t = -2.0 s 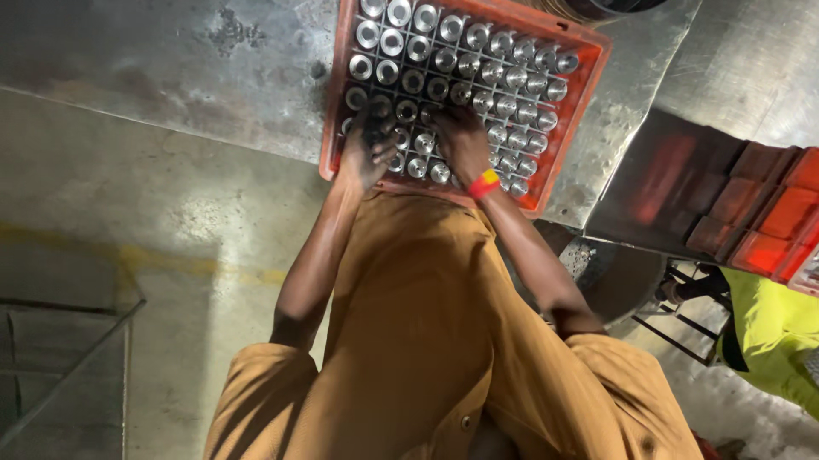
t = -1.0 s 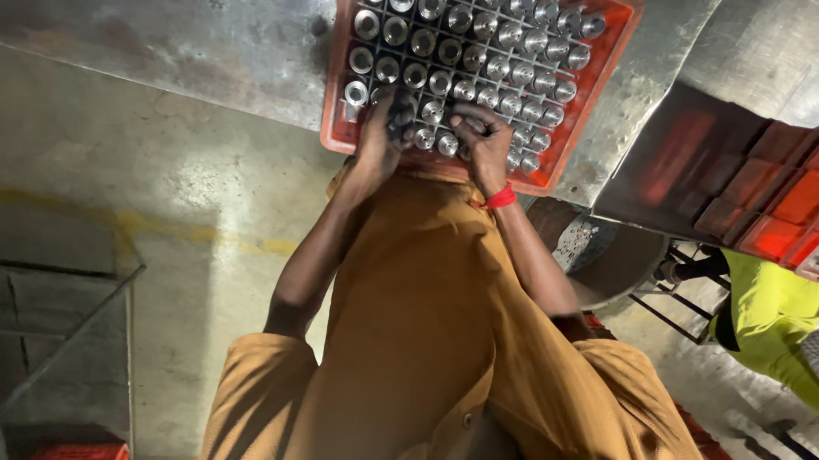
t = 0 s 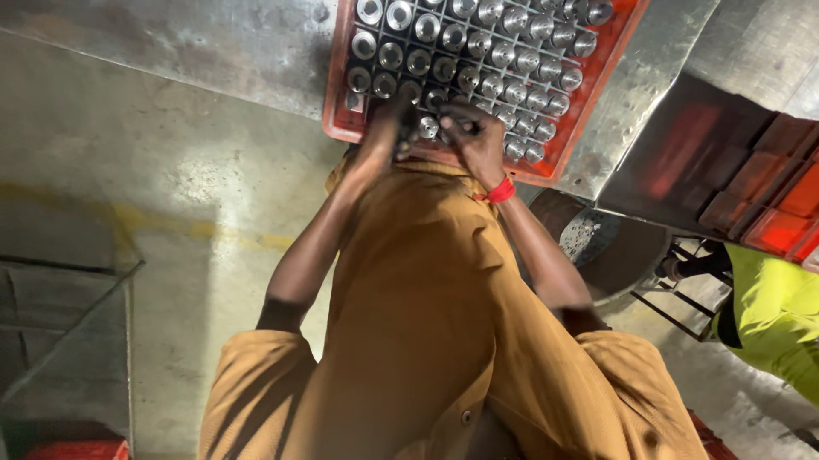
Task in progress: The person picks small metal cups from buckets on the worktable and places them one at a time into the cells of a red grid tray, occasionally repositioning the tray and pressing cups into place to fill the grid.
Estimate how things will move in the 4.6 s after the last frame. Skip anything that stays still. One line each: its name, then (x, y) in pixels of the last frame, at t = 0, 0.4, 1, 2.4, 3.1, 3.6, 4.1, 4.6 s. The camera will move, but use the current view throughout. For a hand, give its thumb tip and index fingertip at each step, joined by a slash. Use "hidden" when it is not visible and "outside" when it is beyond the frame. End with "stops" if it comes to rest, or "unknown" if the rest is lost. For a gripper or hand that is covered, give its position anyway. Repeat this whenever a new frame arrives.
handful of small metal cups: (407, 121) (383, 127) (419, 111) (416, 103) (405, 102) (412, 119) (428, 127) (407, 118)
left hand: (403, 99)/(415, 108) (386, 91)/(394, 93) (427, 87)/(422, 86) (426, 86)/(428, 86) (413, 90)/(417, 87) (405, 96)/(413, 93) (447, 115)/(443, 119) (405, 91)/(412, 100)
right hand: (440, 128)/(440, 114) (423, 129)/(424, 118) (479, 57)/(491, 45) (472, 78)/(476, 65) (472, 95)/(474, 75) (461, 118)/(466, 109) (450, 131)/(456, 116) (450, 144)/(448, 136)

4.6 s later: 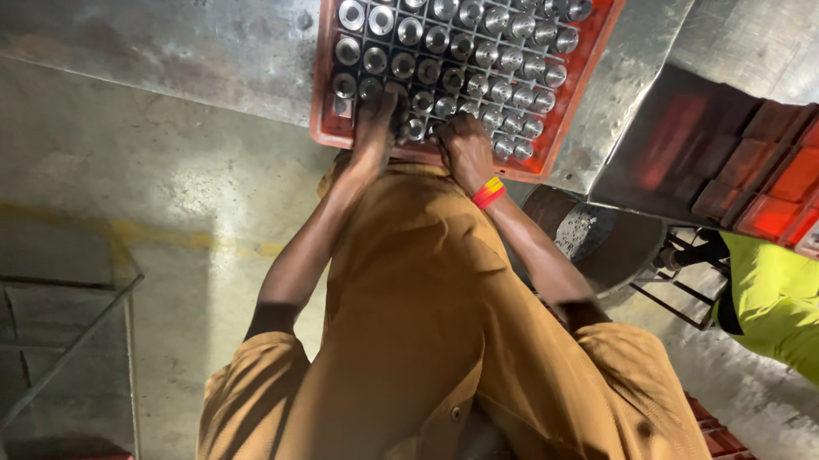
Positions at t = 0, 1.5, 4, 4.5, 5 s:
handful of small metal cups: (397, 118) (414, 99) hidden hidden hidden
handful of small metal cups: hidden hidden hidden (494, 178) (436, 130)
left hand: (394, 91)/(401, 100) (414, 93)/(418, 76) outside (502, 154)/(504, 167) (434, 108)/(443, 104)
right hand: (440, 141)/(437, 133) (490, 65)/(493, 52) (536, 118)/(544, 102) (520, 160)/(519, 144) (481, 122)/(475, 105)

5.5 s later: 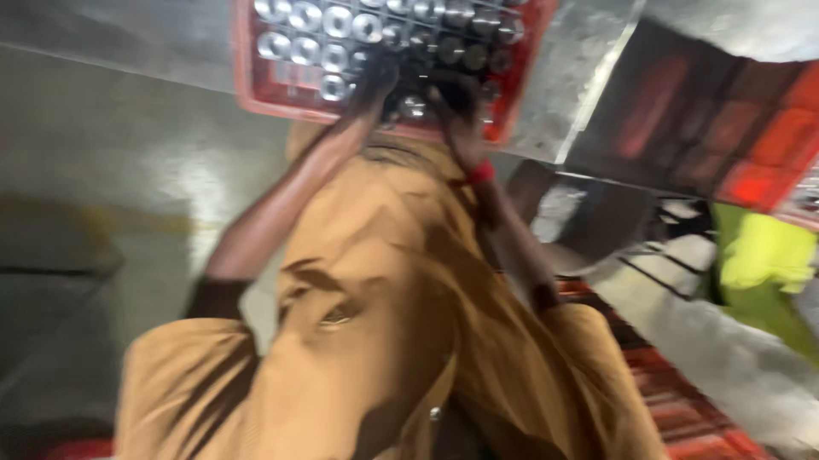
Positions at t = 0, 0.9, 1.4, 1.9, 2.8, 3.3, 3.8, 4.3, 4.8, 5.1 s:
handful of small metal cups: (390, 89) (408, 94) (406, 101) (397, 103) (386, 92) (420, 66) (388, 64) (395, 69) (378, 69) (424, 51)
left hand: (390, 67)/(398, 68) (409, 69)/(423, 73) (408, 79)/(418, 69) (398, 75)/(404, 76) (389, 64)/(399, 66) (424, 58)/(427, 38) (381, 51)/(388, 47) (397, 52)/(404, 40) (380, 45)/(386, 40) (432, 52)/(429, 26)
right hand: (430, 98)/(432, 84) (455, 93)/(459, 80) (445, 103)/(450, 84) (447, 123)/(447, 115) (460, 66)/(456, 49) (496, 53)/(482, 46) (462, 26)/(455, 2) (472, 8)/outside outside (454, 47)/(455, 56)

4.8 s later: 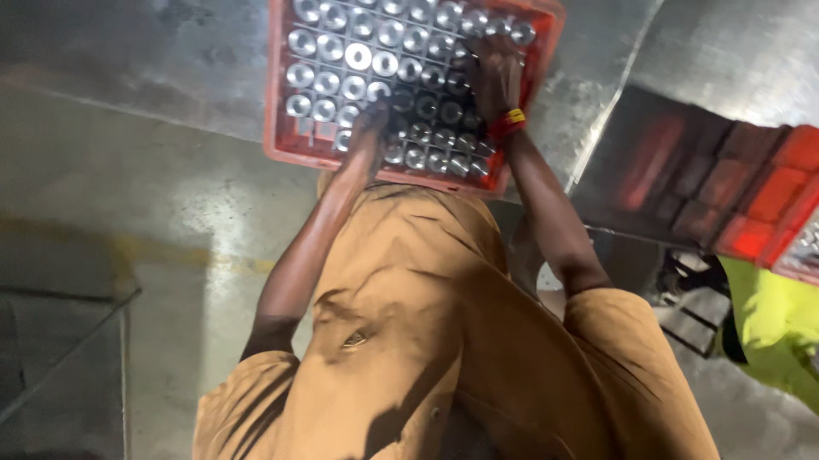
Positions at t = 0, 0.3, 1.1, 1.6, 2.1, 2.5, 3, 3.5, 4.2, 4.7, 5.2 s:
handful of small metal cups: (384, 128) (423, 114) hidden hidden hidden hidden hidden hidden hidden hidden hidden
handful of small metal cups: hidden hidden hidden hidden hidden hidden hidden hidden (460, 188) (408, 146) (403, 136)
left hand: (386, 108)/(392, 104) (430, 116)/(428, 94) outside outside outside outside outside outside (465, 165)/(470, 173) (413, 119)/(433, 113) (399, 115)/(412, 121)
right hand: (469, 63)/(468, 46) (452, 111)/(453, 118) (496, 65)/(491, 39) (553, 120)/(563, 108) (567, 167)/(588, 159) (645, 176)/(697, 180) (567, 202)/(589, 189) (549, 199)/(562, 186) (470, 178)/(466, 161) (513, 110)/(499, 102) (519, 69)/(516, 56)

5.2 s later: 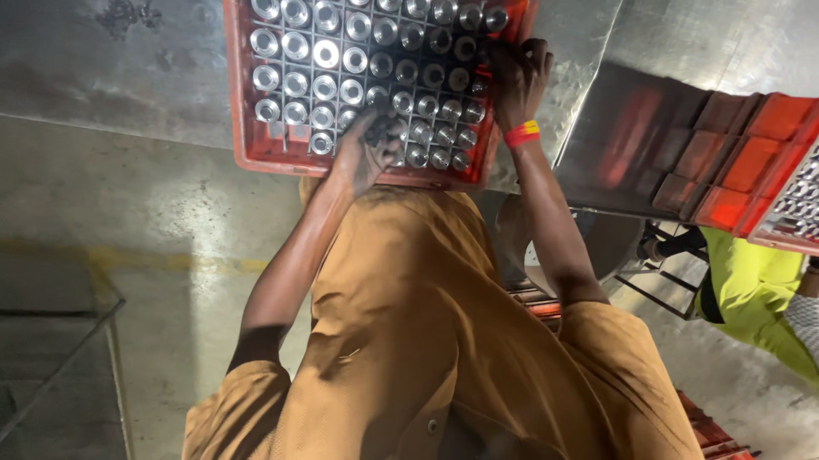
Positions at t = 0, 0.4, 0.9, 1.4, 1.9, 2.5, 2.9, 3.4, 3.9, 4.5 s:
handful of small metal cups: (381, 133) (396, 128) (408, 142) (401, 137) (411, 137) (432, 150) (402, 156) (430, 166) (406, 160) (413, 153)
left hand: (376, 112)/(390, 117) (405, 115)/(408, 112) (410, 123)/(416, 122) (403, 111)/(416, 103) (407, 122)/(418, 122) (436, 146)/(439, 114) (404, 134)/(412, 129) (440, 149)/(452, 149) (406, 133)/(414, 148) (396, 127)/(422, 127)
right hand: (492, 58)/(489, 46) (463, 98)/(470, 79) (459, 113)/(456, 105) (472, 95)/(466, 67) (461, 123)/(460, 114) (447, 138)/(446, 127) (453, 148)/(450, 137) (456, 165)/(458, 154) (451, 169)/(453, 164) (460, 153)/(460, 138)

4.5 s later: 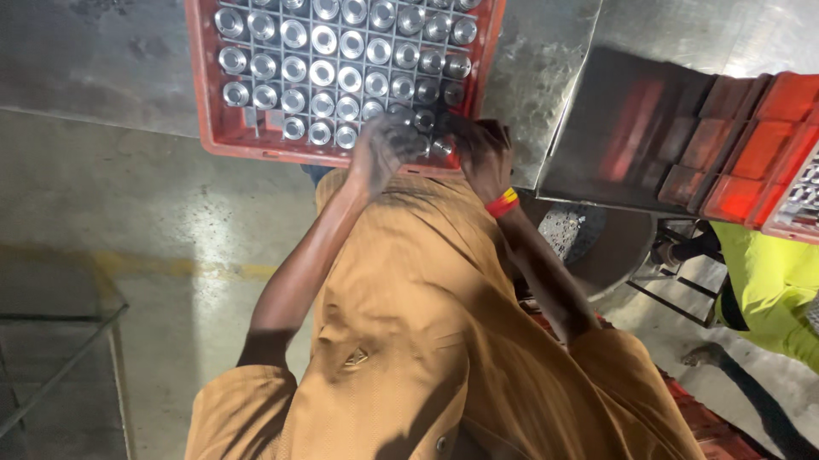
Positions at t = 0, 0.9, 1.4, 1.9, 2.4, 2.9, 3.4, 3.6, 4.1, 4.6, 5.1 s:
handful of small metal cups: hidden hidden hidden hidden hidden hidden (426, 80) (494, 202) (470, 218) (461, 202) (439, 193)
left hand: (381, 112)/(411, 114) (380, 108)/(429, 113) (335, 65)/(373, 61) unknown
right hand: (453, 141)/(453, 123) (439, 141)/(445, 128) (473, 182)/(473, 176) (540, 194)/(545, 183) (534, 250)/(542, 243) (518, 258)/(525, 250) (533, 222)/(540, 215) (526, 215)/(528, 198) (550, 173)/(547, 163) (530, 181)/(540, 165) (546, 150)/(546, 138)

